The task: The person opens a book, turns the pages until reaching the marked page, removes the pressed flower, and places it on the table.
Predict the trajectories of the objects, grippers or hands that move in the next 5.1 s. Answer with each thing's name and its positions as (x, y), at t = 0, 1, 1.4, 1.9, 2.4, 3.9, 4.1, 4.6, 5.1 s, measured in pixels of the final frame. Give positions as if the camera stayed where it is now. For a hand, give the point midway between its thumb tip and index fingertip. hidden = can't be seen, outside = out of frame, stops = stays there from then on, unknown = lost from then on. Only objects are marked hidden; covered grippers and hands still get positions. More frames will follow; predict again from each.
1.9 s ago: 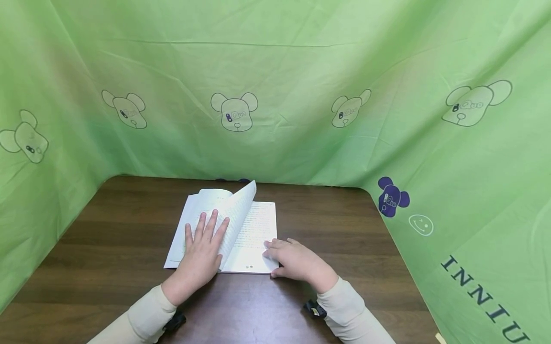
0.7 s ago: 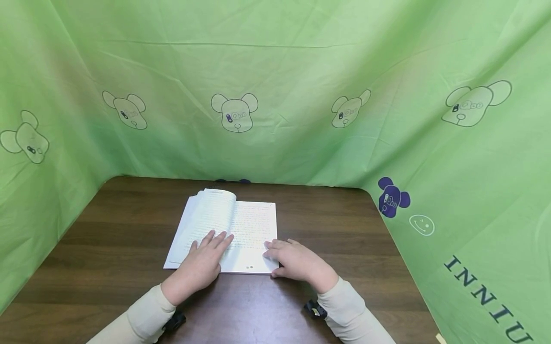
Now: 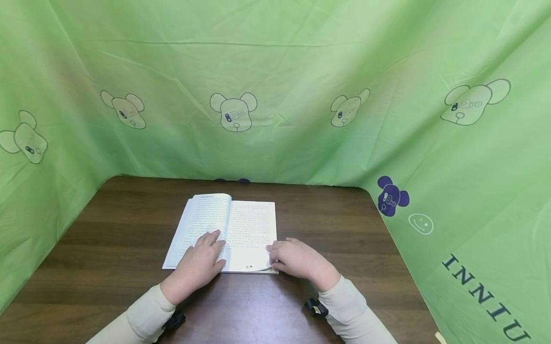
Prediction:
left hand: (239, 252) (242, 254) (239, 239) (236, 235) (239, 239) (237, 250) stops
right hand: (290, 266) (280, 243) (282, 238) (281, 264) stops

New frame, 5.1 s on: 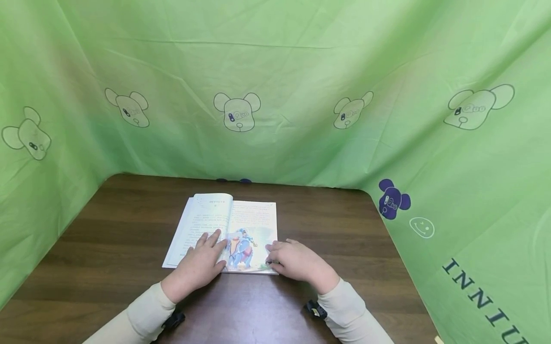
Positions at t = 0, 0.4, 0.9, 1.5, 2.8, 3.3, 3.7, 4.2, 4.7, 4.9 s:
left hand: (241, 252) (243, 253) (247, 255) (241, 240) (239, 239) (241, 246) (241, 249) (238, 250) (240, 252) (240, 255)
right hand: (285, 265) (287, 259) (281, 247) (281, 242) unknown

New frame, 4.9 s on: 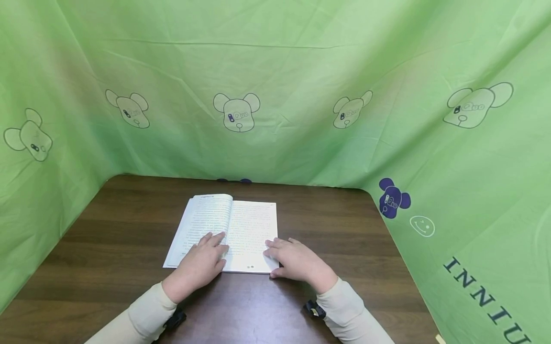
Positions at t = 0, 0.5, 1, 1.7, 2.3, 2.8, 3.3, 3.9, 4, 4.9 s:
right hand: (283, 265) (283, 264) (291, 266) (283, 246) (281, 238) (282, 263) (283, 265) unknown

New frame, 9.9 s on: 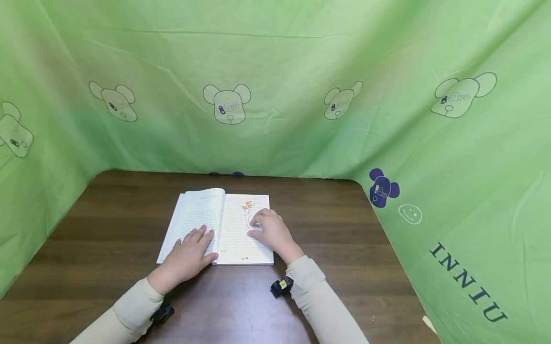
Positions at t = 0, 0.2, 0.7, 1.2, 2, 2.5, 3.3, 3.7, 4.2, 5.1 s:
orange pressed flower: (247, 211) (247, 212) (245, 212) (236, 219) (241, 210) (255, 204) (279, 206) (284, 209) (283, 213) (286, 213)
right hand: (264, 229) (266, 229) (266, 228) (268, 227) (272, 223) (284, 218) (306, 219) (311, 222) (311, 224) (310, 227)

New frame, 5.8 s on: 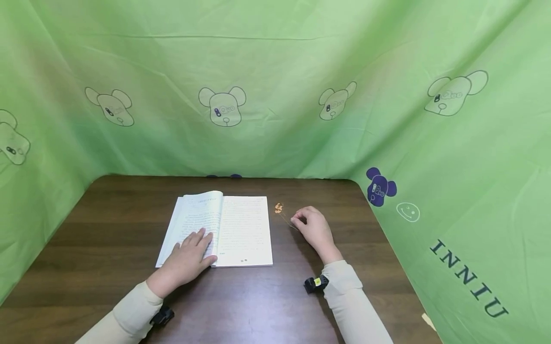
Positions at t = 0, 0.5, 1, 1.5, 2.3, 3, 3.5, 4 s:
right hand: (307, 219) (294, 223) (279, 237) (270, 251) (270, 255) (271, 256) unknown

